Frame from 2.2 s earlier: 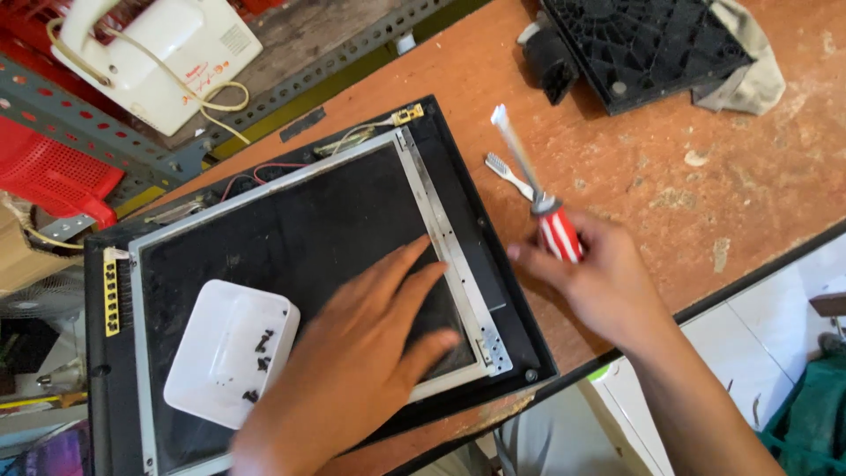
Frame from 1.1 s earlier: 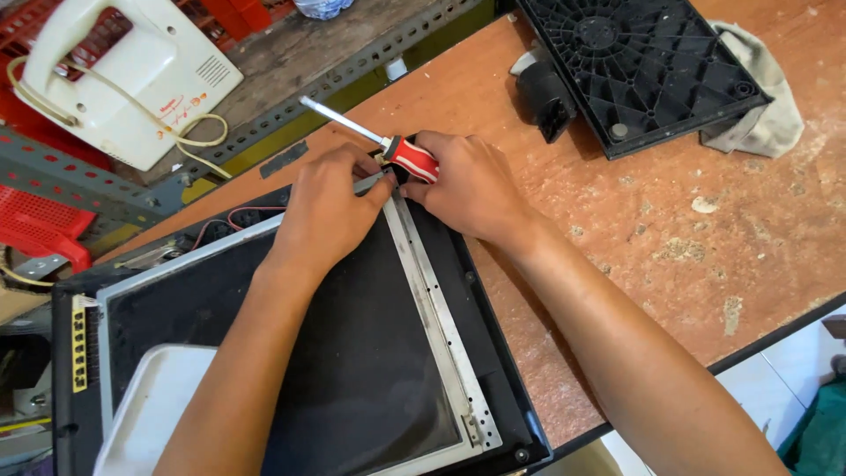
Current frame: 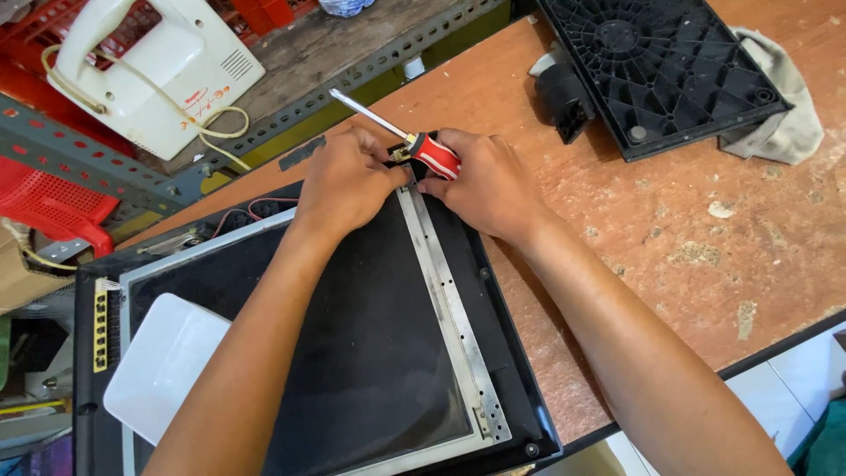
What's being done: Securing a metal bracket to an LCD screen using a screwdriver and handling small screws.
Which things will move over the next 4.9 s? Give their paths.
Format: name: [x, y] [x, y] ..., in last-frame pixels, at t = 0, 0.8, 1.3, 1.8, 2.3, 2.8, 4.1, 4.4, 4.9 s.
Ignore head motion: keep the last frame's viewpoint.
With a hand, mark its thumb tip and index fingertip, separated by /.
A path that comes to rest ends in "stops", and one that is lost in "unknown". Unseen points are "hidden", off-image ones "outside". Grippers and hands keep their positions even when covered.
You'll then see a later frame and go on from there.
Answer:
red and white screwdriver: [423, 151] [421, 152] [422, 148] [422, 137] [422, 142] [425, 144] [428, 154] [430, 164] [523, 138]
left hand: [405, 170]/[388, 160] [398, 153]/[381, 182] [387, 156]/[390, 198] [393, 157]/[388, 208] [396, 160]/[387, 208] [402, 167]/[400, 186] [380, 169]/[374, 211] [378, 171]/[375, 210] [383, 179]/[359, 205]
right hand: [420, 186]/[435, 167] [423, 182]/[435, 166] [417, 180]/[429, 161] [422, 192]/[426, 172] [424, 184]/[431, 162] [432, 175]/[434, 151] [432, 187]/[449, 182] [437, 194]/[445, 182] [526, 161]/[526, 145]

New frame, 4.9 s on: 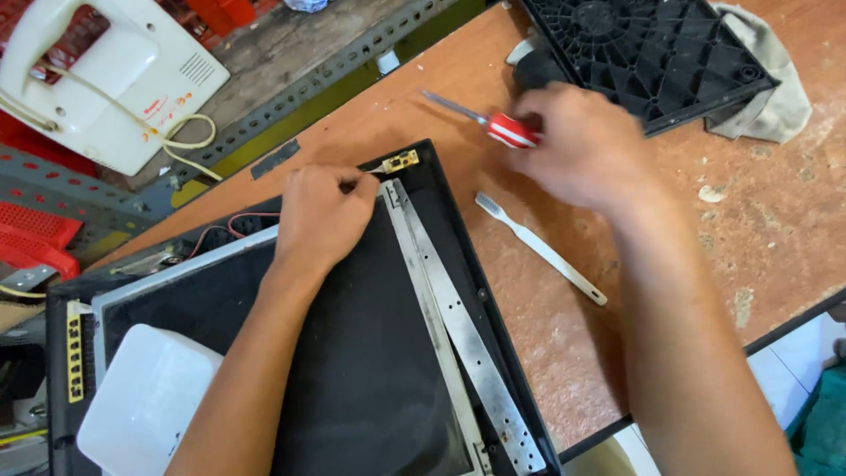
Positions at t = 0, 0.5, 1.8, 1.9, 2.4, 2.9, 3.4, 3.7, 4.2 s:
red and white screwdriver: [505, 130] [507, 189] stops
long perforated metal bracket: [460, 328] [460, 328] [448, 335] [444, 333] [448, 327] [437, 315] [438, 307] stops
silver-framed LCD panel: [280, 383] [275, 377] [271, 376] [268, 376] [265, 377] [264, 376] [256, 379] [259, 375] [263, 375]
left hand: [361, 182]/[336, 211] [370, 181]/[348, 217] [370, 167]/[330, 198] [364, 169]/[329, 200] [366, 171]/[328, 204] [361, 170]/[324, 202] [344, 166]/[303, 194] [353, 168]/[316, 207] [353, 175]/[318, 203]
right hand: [510, 155]/[509, 137] [520, 286]/[518, 268] [492, 470]/[482, 453] [488, 467]/[481, 447] outside/[502, 442] outside/[489, 462] outside/[483, 421] outside/[476, 423] [498, 457]/[474, 425]

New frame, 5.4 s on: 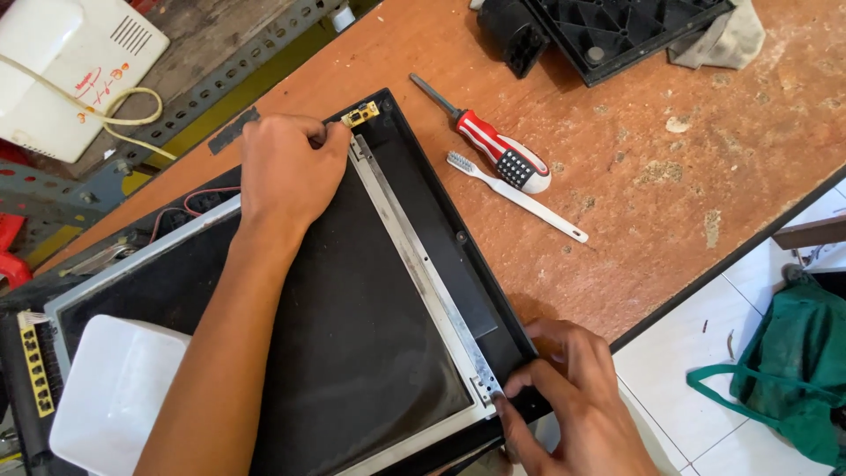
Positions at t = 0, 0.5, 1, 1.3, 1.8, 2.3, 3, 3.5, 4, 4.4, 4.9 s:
left hand: [331, 130]/[298, 168] [344, 135]/[326, 154] [477, 429]/[489, 376] [480, 418]/[490, 377] [478, 424]/[489, 378] [467, 429]/[496, 359] [469, 426]/[483, 384] [466, 431]/[480, 400] [473, 433]/[481, 393] stops
right hand: [497, 403]/[507, 397] [499, 400]/[505, 396] [509, 395]/[507, 398] [515, 392]/[511, 401] [506, 402]/[507, 416] [495, 406]/[510, 404] [471, 436]/[504, 403] [470, 435]/[496, 411] [483, 426]/[496, 407] [493, 413]/[511, 403] [500, 408]/[507, 385]

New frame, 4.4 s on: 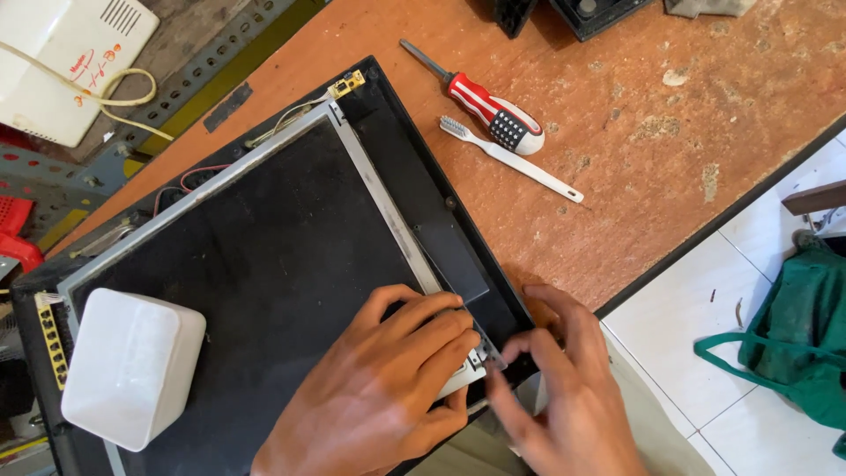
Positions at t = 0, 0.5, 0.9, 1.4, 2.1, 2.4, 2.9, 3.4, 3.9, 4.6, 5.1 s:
silver-framed LCD panel: [256, 315] [256, 311] [260, 311] [263, 311] [263, 310] [263, 310] [264, 309] [266, 308] stops
left hand: [471, 381]/[473, 343] [467, 379]/[473, 342] [471, 381]/[476, 339] [471, 380]/[476, 340] [470, 378]/[480, 340] [470, 379]/[481, 339] [471, 378]/[479, 338] [474, 382]/[483, 332] stops
right hand: [489, 369]/[507, 359] [495, 364]/[502, 342] [487, 370]/[499, 361] [490, 374]/[493, 370] [493, 370]/[495, 347] [492, 364]/[489, 335] [490, 358]/[481, 320] [492, 357]/[481, 321] [491, 360]/[481, 321] [488, 361]/[478, 298] [485, 373]/[455, 294]

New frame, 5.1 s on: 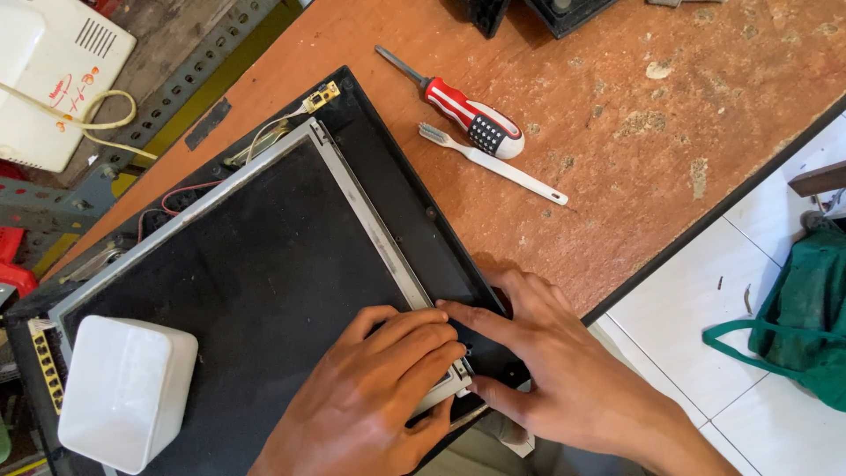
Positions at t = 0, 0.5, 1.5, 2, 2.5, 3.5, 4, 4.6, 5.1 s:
left hand: [459, 399]/[467, 347] [461, 399]/[469, 347] [465, 395]/[461, 343] [463, 394]/[478, 361] [461, 385]/[479, 360] [467, 368]/[476, 360] [470, 367]/[477, 363] [464, 389]/[478, 339] [456, 393]/[469, 344]
right hand: [470, 385]/[436, 306] [475, 375]/[446, 313] [475, 375]/[446, 310] [333, 121]/[324, 117] [320, 109]/[339, 137] [328, 112]/[348, 141] [333, 112]/[353, 139] [339, 114]/[342, 138] [329, 120]/[349, 134]

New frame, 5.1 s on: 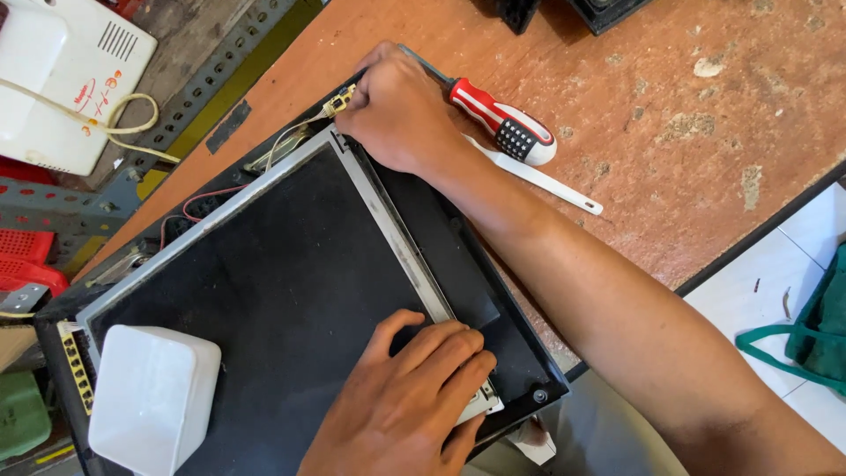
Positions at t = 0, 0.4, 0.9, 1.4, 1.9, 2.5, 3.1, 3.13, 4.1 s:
left hand: [478, 413]/[492, 363] [478, 407]/[493, 368] [483, 401]/[496, 362] [495, 408]/[492, 362] [473, 401]/[494, 362] [482, 401]/[499, 360] [492, 406]/[499, 347] [492, 406]/[500, 347] [479, 407]/[492, 356]
right hand: [347, 123]/[368, 138] [351, 122]/[369, 140] [350, 121]/[374, 140] [352, 117]/[366, 140] [341, 124]/[365, 139] [345, 121]/[354, 143] [344, 119]/[348, 138] [344, 120]/[349, 137] [348, 119]/[376, 130]

